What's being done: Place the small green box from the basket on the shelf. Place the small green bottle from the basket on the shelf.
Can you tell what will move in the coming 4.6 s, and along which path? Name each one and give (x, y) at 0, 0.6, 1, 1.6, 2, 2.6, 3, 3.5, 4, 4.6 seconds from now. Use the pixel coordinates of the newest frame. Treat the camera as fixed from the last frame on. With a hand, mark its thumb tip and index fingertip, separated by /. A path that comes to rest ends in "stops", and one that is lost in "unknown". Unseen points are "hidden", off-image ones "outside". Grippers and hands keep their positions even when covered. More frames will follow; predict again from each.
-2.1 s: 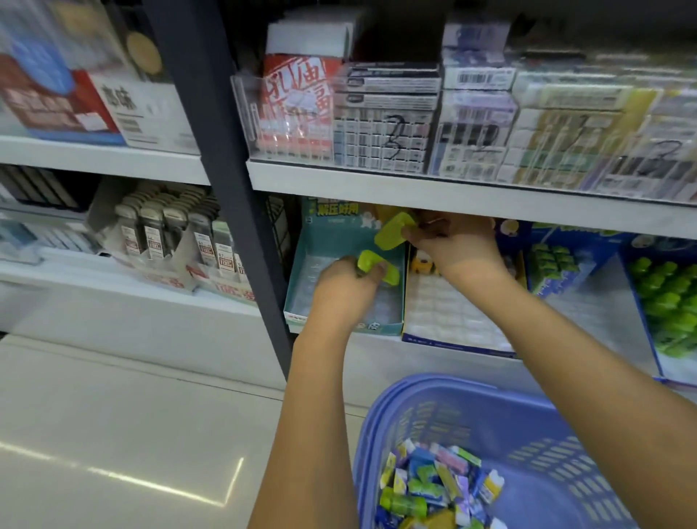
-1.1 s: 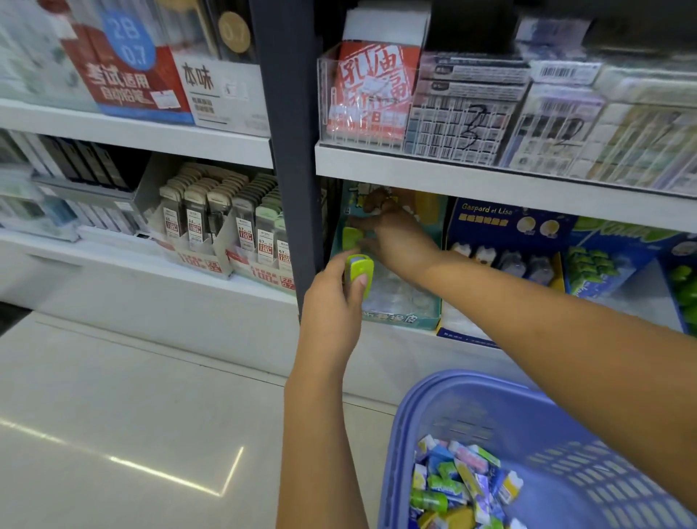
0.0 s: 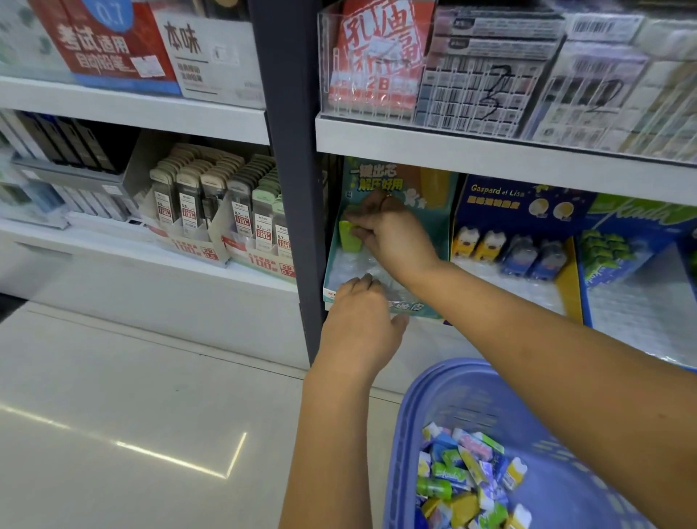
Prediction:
green gum-style pack: hidden hidden hidden hidden (573, 430) (635, 273) (622, 271) (617, 276) stops
small green bottle: (435, 488) (435, 488) (457, 473) (498, 447) (532, 426) (613, 370) (594, 347) (595, 344) (624, 345) outside
left hand: (406, 304)/(382, 274) (477, 311)/(468, 292) (460, 493)/(446, 480) (453, 490)/(449, 497) (573, 423)/(561, 444) (598, 338)/(642, 350) (615, 345)/(590, 336) (616, 346)/(587, 322) (632, 354)/(606, 318) outside
right hand: (360, 224)/(348, 217) (518, 355)/(510, 333) outside/(515, 508) outside/(494, 508) (557, 435)/(556, 440) (662, 268)/(655, 249) (641, 257)/(642, 242) (630, 267)/(627, 252) (645, 318)/(629, 296) outside

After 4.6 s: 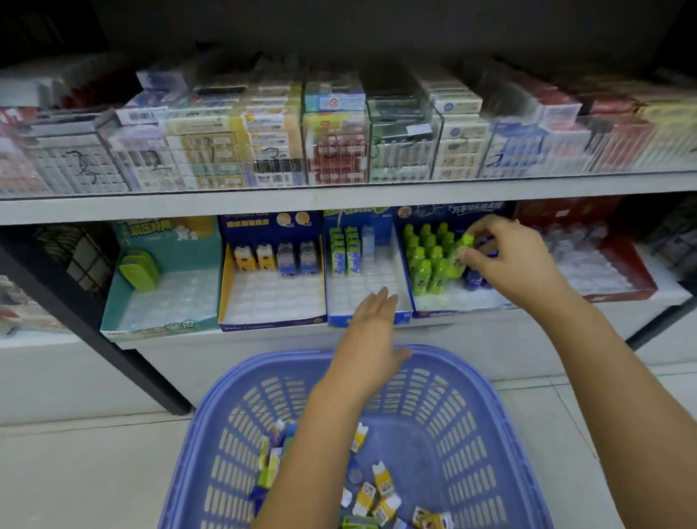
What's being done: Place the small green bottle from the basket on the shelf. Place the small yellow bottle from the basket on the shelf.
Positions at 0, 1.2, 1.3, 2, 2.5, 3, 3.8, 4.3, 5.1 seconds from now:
small green bottle: (458, 257) (457, 275) stops
small yellow bottle: hidden (365, 498) (365, 498) (365, 498) (375, 481) (373, 365) (258, 260) (241, 268) (242, 266)
small yellow bottle: hidden hidden hidden hidden hidden (327, 353) (223, 309) (206, 309) (266, 260)
left hand: (410, 343)/(394, 286) (357, 420)/(355, 410) (347, 482)/(345, 469) outside/(357, 518) (362, 499)/(359, 454) (318, 351)/(323, 359) (206, 306)/(217, 314) (187, 312)/(192, 314) (274, 328)/(267, 302)
right hand: (457, 250)/(464, 235) (369, 390)/(372, 376) (373, 448)/(364, 425) (377, 492)/(365, 479) (381, 483)/(377, 470) (371, 369)/(369, 355) (258, 255)/(252, 239) (245, 264)/(245, 256) (261, 256)/(264, 245)

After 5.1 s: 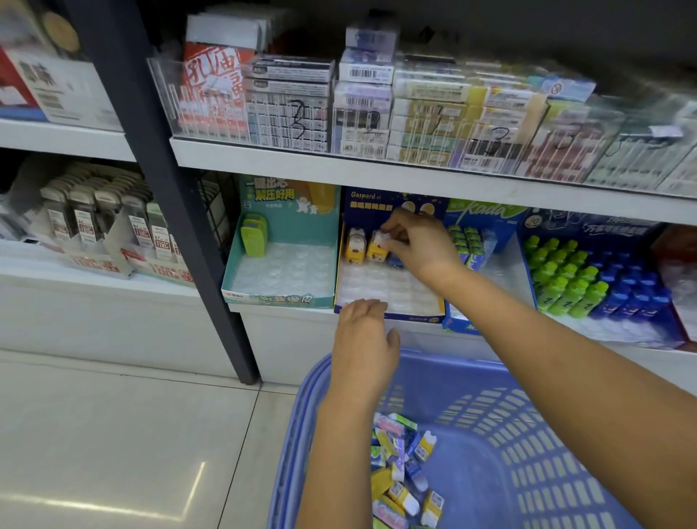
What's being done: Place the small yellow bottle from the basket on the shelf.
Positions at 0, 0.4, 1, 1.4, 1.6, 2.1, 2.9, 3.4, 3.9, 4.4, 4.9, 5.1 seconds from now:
small yellow bottle: (426, 445) (426, 445) (426, 445) (428, 460) (442, 461) (485, 414) (369, 261) (355, 258) stops
small yellow bottle: (432, 507) (432, 507) (432, 507) (440, 497) (443, 492) (452, 480) (342, 293) (333, 294) (375, 290) (383, 245) (377, 261) (377, 261)
left hand: (392, 319)/(382, 291) (391, 320)/(383, 291) (419, 449)/(410, 452) (427, 512)/(431, 494) (435, 503)/(425, 475) (458, 469)/(452, 482) (357, 290)/(352, 300) (349, 294)/(348, 289) (373, 296)/(379, 300) (393, 308)/(377, 277) (391, 316)/(377, 284) (392, 317)/(378, 285)
right hand: (383, 242)/(386, 231) (383, 242)/(383, 235) (452, 436)/(444, 425) (431, 452)/(429, 434) (440, 463)/(450, 453) (481, 405)/(475, 413) (374, 256)/(375, 243) (358, 251)/(356, 244) (368, 268)/(362, 263) (389, 240)/(389, 227) (383, 257)/(377, 246) (381, 253)/(376, 245)

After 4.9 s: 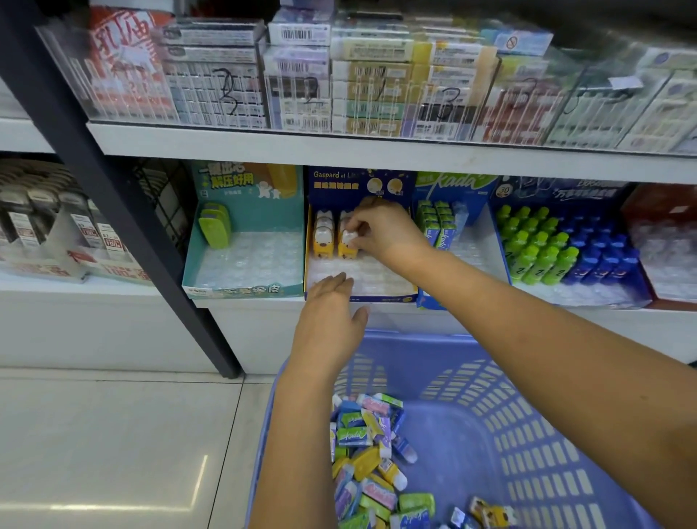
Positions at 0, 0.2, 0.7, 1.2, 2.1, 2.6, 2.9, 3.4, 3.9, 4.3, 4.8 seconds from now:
small yellow bottle: (498, 516) (498, 516) (498, 516) (502, 522) (444, 340) (341, 237) (323, 251) stops
small yellow bottle: hidden hidden hidden hidden (409, 337) (303, 283) (289, 279) (312, 267) (351, 245) (347, 254) (347, 253)
left hand: (364, 299)/(348, 267) (364, 299)/(350, 268) (389, 405)/(384, 415) (395, 517)/(400, 477) (420, 337)/(415, 336) (297, 274)/(302, 275) (283, 270)/(286, 272) (305, 273)/(307, 266) (367, 305)/(360, 280) (364, 302)/(359, 281) (408, 400)/(400, 405)
right hand: (352, 239)/(347, 228) (351, 235)/(345, 226) (461, 443)/(438, 413) (502, 525)/(480, 501) (437, 322)/(426, 332) (351, 235)/(345, 224) (326, 243)/(319, 230) (337, 233)/(328, 226) (362, 237)/(353, 227) (354, 245)/(346, 236) (447, 433)/(444, 411)

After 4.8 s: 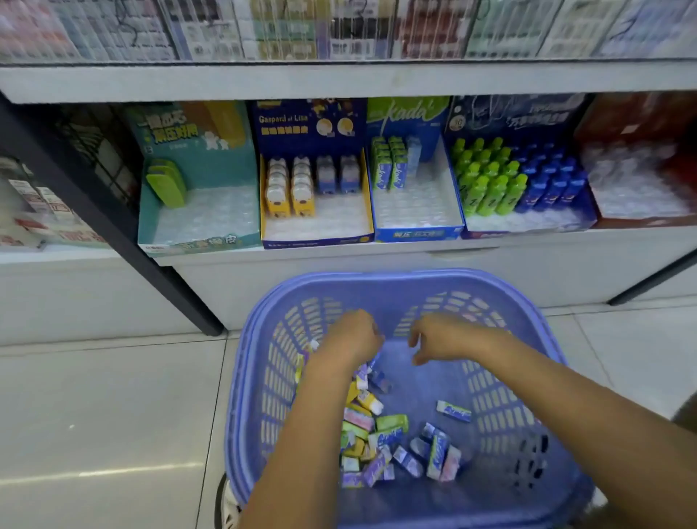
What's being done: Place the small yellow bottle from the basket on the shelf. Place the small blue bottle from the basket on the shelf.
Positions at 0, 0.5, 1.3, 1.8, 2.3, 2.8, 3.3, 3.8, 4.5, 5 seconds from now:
small blue bottle: hidden hidden (401, 367) (403, 252) (331, 188) stops
small blue bottle: hidden hidden (401, 385) (359, 266) (315, 229) (328, 219) (349, 183) stops
left hand: (375, 334)/(369, 340) (372, 433)/(384, 422) (402, 389)/(396, 383) (374, 272)/(375, 270) (317, 226)/(329, 220) (338, 223)/(335, 223) (357, 228)/(334, 202) (357, 245)/(346, 218) (364, 393)/(365, 381) (352, 418)/(352, 416)
right hand: (412, 359)/(411, 342) (428, 461)/(418, 423) (398, 374)/(405, 369) (395, 238)/(383, 235) (334, 183)/(333, 170) (327, 179)/(323, 166) (349, 176)/(347, 161) (348, 181)/(343, 167) (425, 433)/(430, 426) (413, 467)/(423, 461)

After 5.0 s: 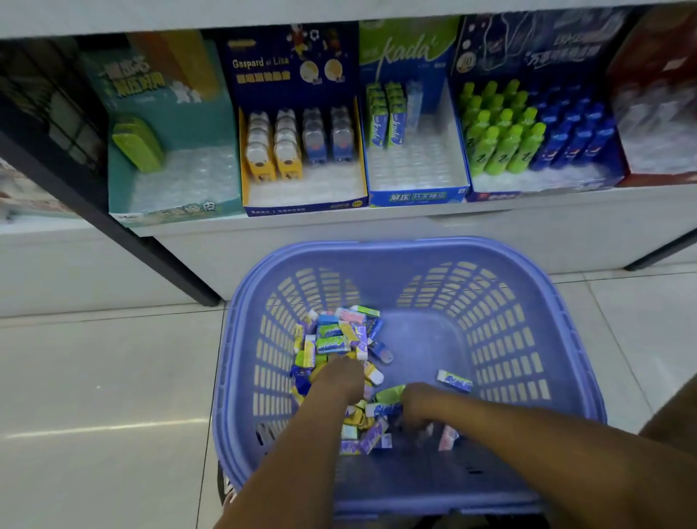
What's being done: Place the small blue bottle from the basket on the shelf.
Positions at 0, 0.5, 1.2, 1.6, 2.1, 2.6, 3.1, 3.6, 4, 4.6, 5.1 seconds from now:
small blue bottle: hidden hidden (395, 361) (388, 330) (368, 191) (317, 155) stops
small blue bottle: hidden hidden (381, 377) (377, 342) (340, 240) (300, 207) (307, 193) (352, 153) stops
left hand: (350, 387)/(351, 384) (350, 376)/(354, 371) (364, 399)/(360, 387) (376, 325)/(379, 351) (337, 220)/(347, 221) (286, 188)/(297, 186) (297, 190)/(294, 176) (338, 216)/(326, 181) (337, 217)/(327, 181) (339, 330)/(337, 315) (354, 343)/(347, 328)
right hand: (410, 434)/(420, 429) (365, 359)/(372, 357) (395, 376)/(400, 365) (382, 356)/(388, 341) (370, 186)/(360, 187) (321, 152)/(318, 137) (311, 148)/(307, 126) (346, 144)/(346, 130) (348, 152)/(352, 138) (381, 324)/(379, 301) (361, 338)/(357, 317)

